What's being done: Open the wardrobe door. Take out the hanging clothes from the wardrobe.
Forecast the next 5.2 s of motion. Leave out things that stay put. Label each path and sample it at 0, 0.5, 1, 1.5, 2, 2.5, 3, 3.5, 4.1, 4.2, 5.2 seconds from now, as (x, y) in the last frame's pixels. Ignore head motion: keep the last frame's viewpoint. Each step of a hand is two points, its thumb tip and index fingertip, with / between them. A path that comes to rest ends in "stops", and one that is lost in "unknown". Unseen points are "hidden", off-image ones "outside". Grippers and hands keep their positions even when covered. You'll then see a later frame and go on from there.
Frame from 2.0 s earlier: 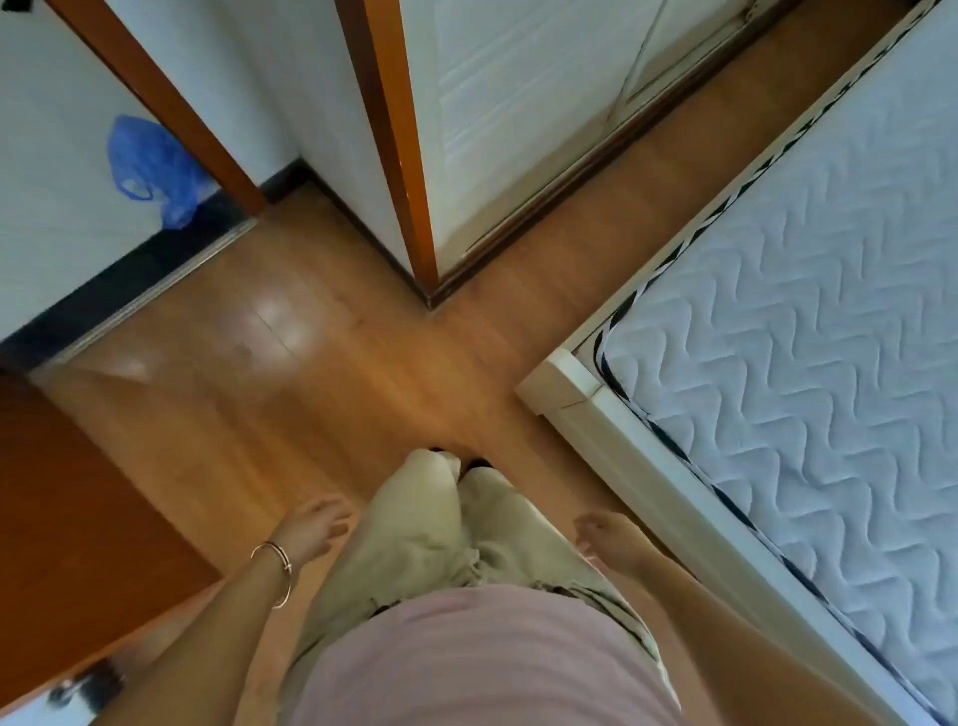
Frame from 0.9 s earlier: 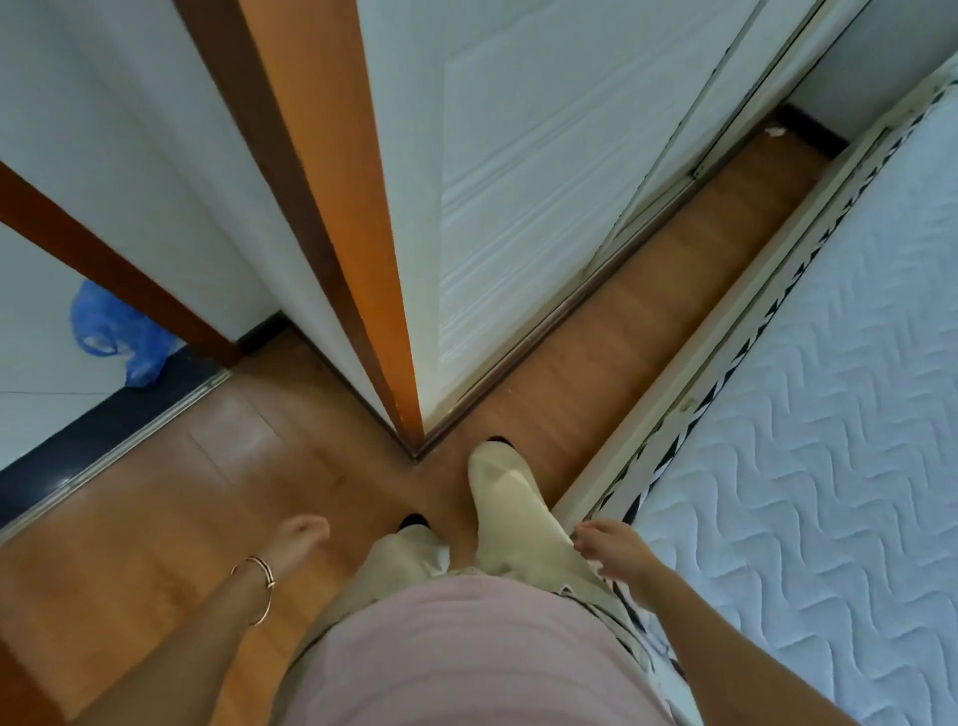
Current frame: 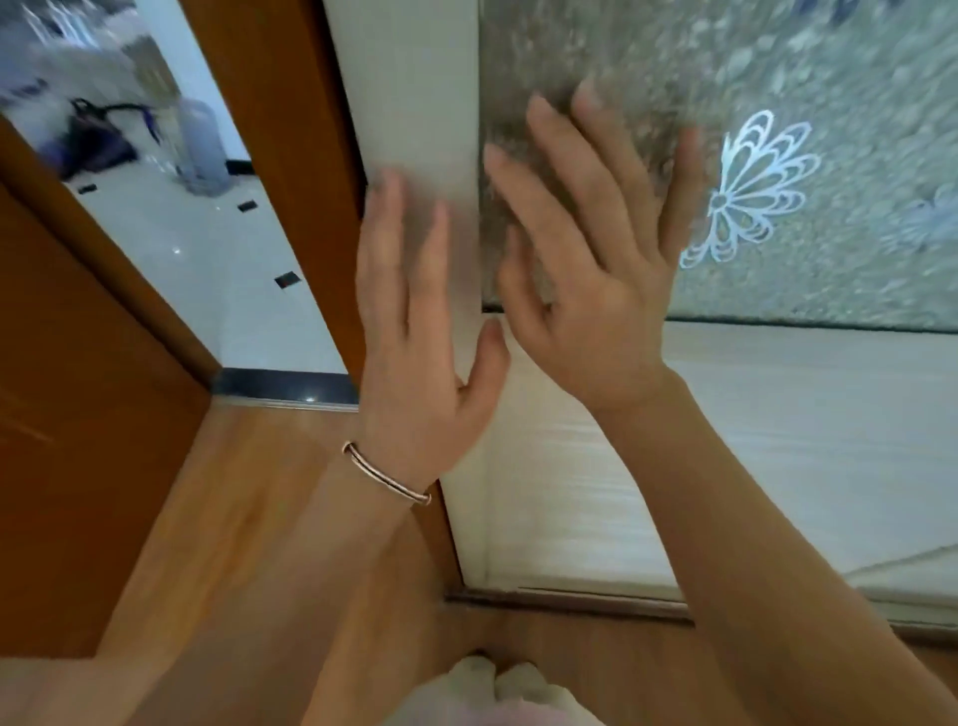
white sliding wardrobe door: (718, 299) (792, 197) outside hidden hidden hidden hidden hidden hidden hidden hidden
navy shorts on purple hanger: hidden hidden hidden outside outside outside outside outside outside outside (528, 62)
left hand: (493, 303)/(438, 211) (513, 268)/(453, 162) (718, 286)/(740, 126) outside outside outside outside unknown
right hand: (531, 196)/(507, 138) (560, 220)/(537, 134) (841, 235)/(878, 134) outside outside outside outside unknown

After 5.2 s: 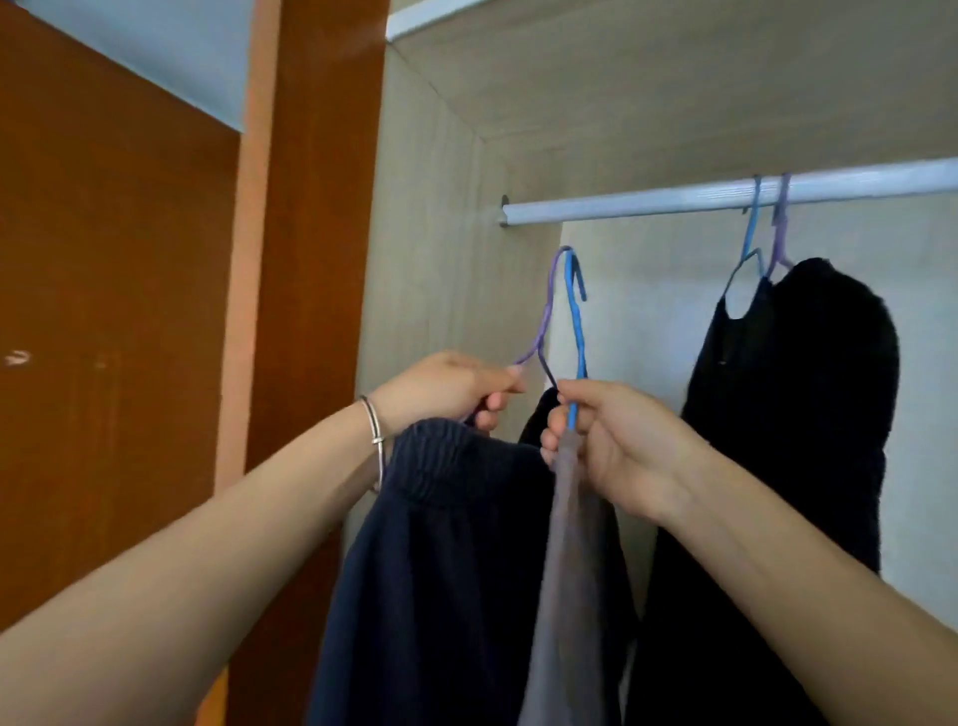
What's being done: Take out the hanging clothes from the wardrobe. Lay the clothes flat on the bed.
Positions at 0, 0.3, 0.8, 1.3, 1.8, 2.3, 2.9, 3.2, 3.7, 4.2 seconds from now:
gray T-shirt on blue hanger: (572, 599) outside outside outside outside hidden hidden hidden hidden hidden
navy shorts on purple hanger: (442, 576) outside hidden hidden outside hidden hidden hidden hidden hidden
left hand: (520, 366)/(529, 393) (251, 565)/(264, 610) outside outside outside unknown
right hand: (550, 383)/(558, 398) (288, 595)/(271, 623) outside outside outside unknown

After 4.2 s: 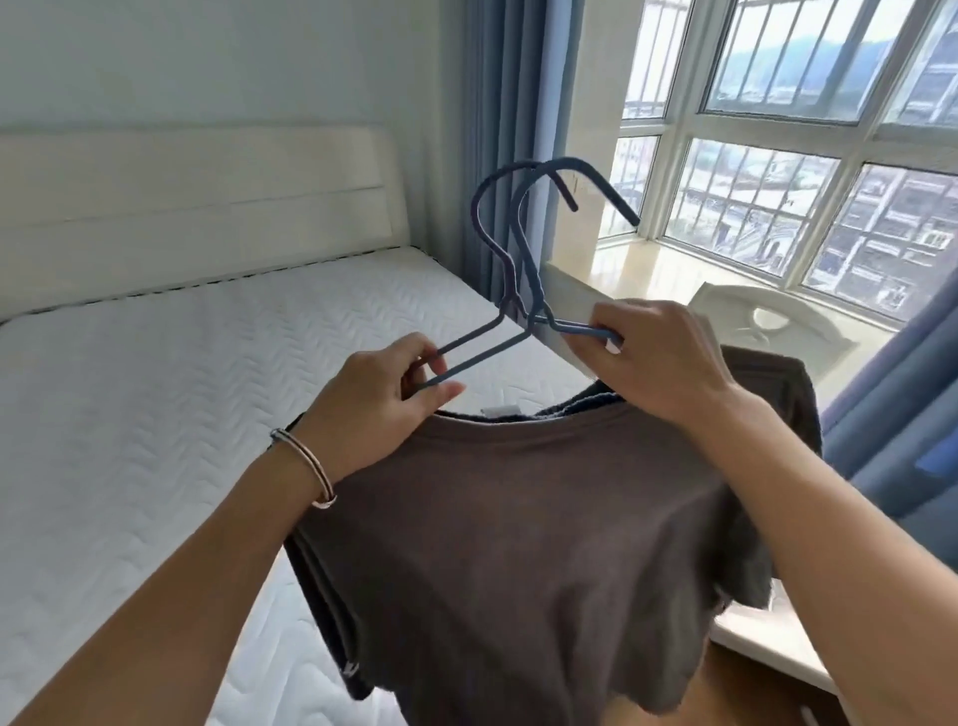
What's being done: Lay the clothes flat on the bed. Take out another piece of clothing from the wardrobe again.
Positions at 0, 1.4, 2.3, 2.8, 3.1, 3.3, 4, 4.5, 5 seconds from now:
gray T-shirt on blue hanger: (546, 546) (481, 497) (481, 548) (489, 558) (496, 555) (497, 549) (492, 532) (482, 516) (482, 516)
navy shorts on purple hanger: (322, 599) (374, 475) (417, 407) stops
left hand: (462, 377)/(443, 367) (410, 340)/(405, 338) (422, 470)/(399, 457) (436, 489)/(416, 478) (459, 592)/(411, 611) (444, 622)/(411, 642) outside outside outside
right hand: (566, 327)/(603, 350) (457, 315)/(458, 319) (469, 446)/(465, 433) (475, 452)/(473, 440) (530, 553)/(524, 532) (546, 579)/(534, 547) (577, 641)/(561, 613) (601, 685)/(602, 690) outside

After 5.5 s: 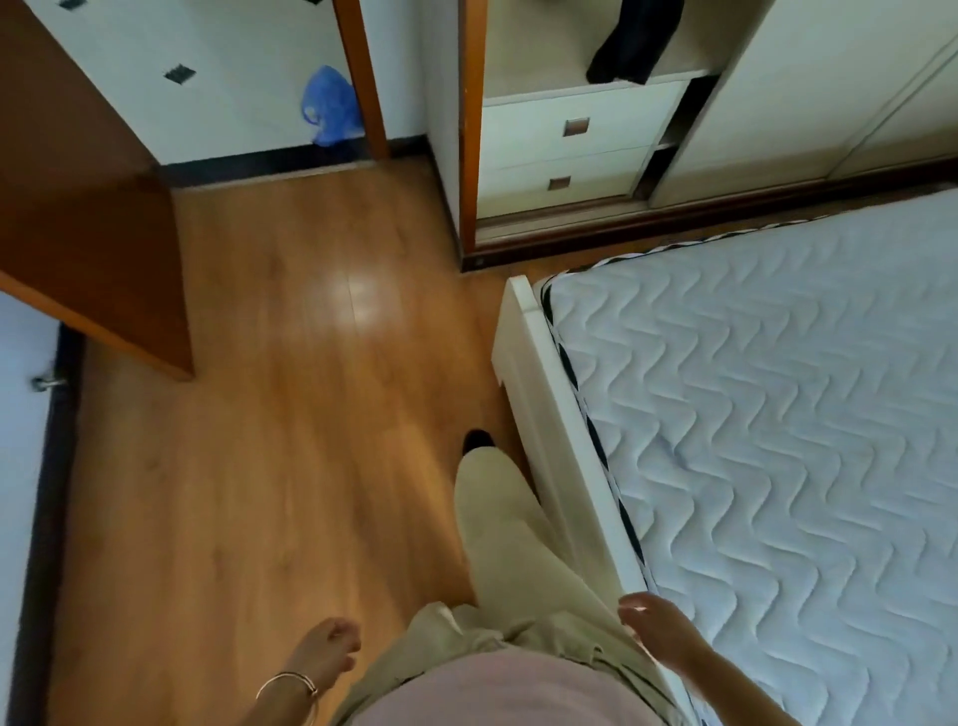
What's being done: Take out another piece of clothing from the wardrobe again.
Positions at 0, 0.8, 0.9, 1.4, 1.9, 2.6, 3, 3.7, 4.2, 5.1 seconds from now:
black drawstring pants on purple hanger: (636, 37) (636, 37) (636, 37) (636, 37) (636, 37) (636, 37) (636, 37) outside outside outside
left hand: (357, 634)/(360, 643) (357, 244)/(359, 251) unknown
right hand: (625, 623)/(618, 619) (560, 263)/(555, 272) (556, 250)/(549, 256) (552, 190)/(544, 191) (695, 146)/(686, 164) outside outside outside outside outside

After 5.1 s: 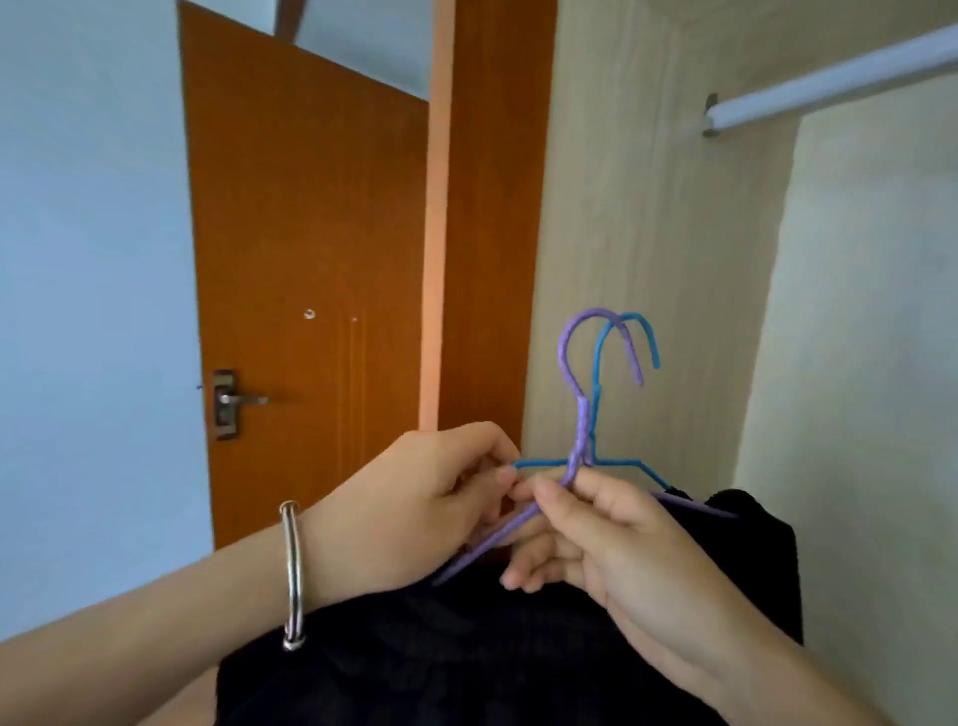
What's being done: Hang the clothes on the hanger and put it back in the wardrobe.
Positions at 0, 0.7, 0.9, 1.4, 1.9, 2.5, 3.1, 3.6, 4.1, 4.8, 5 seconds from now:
black T-shirt on blue hanger: (677, 498) (284, 539) (167, 552) outside outside outside hidden hidden hidden hidden hidden
black drawstring pants on purple hanger: (509, 651) outside outside outside outside outside hidden hidden hidden hidden hidden
left hand: (520, 459)/(531, 482) outside outside outside outside outside unknown
right hand: (530, 479)/(505, 501) outside outside outside outside outside unknown

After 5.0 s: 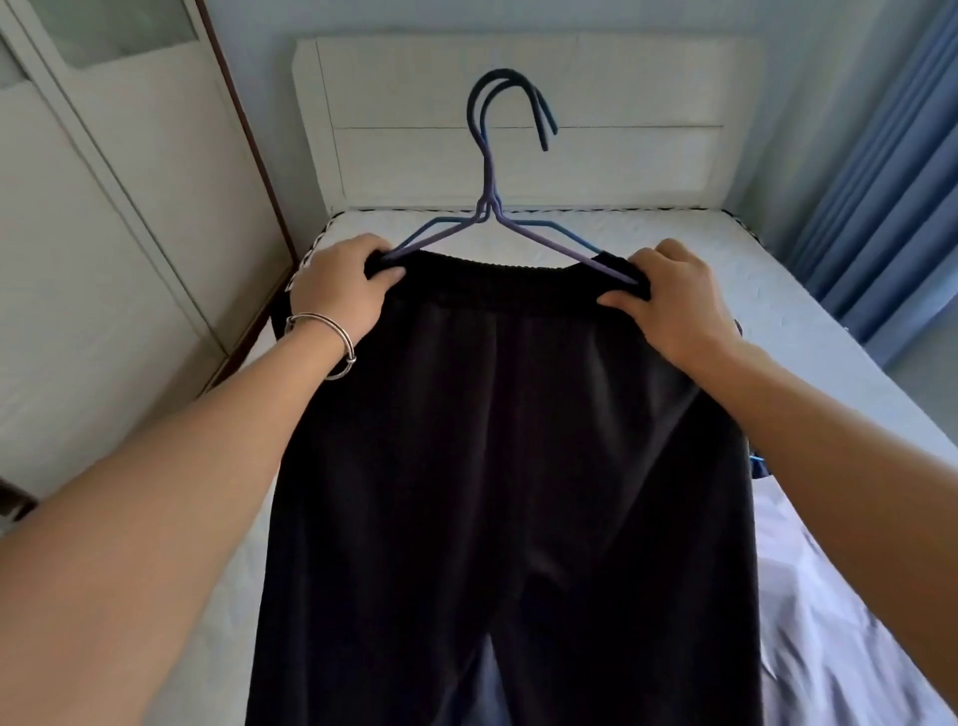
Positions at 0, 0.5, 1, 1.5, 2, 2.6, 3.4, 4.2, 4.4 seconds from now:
black T-shirt on blue hanger: (284, 322) (388, 397) (496, 402) (496, 402) (496, 402) (496, 402) (496, 402) hidden hidden
black drawstring pants on purple hanger: (509, 494) (497, 480) (492, 488) (496, 496) (500, 504) (460, 532) outside hidden hidden
left hand: (403, 260)/(393, 245) (444, 368)/(439, 366) (466, 441)/(453, 420) (492, 457)/(482, 449) (489, 478)/(486, 461) (449, 403)/(462, 411) unknown
right hand: (602, 289)/(625, 273) (543, 391)/(553, 389) (516, 437)/(529, 417) (527, 417)/(530, 413) (534, 404)/(533, 406) (468, 451)/(474, 468) unknown

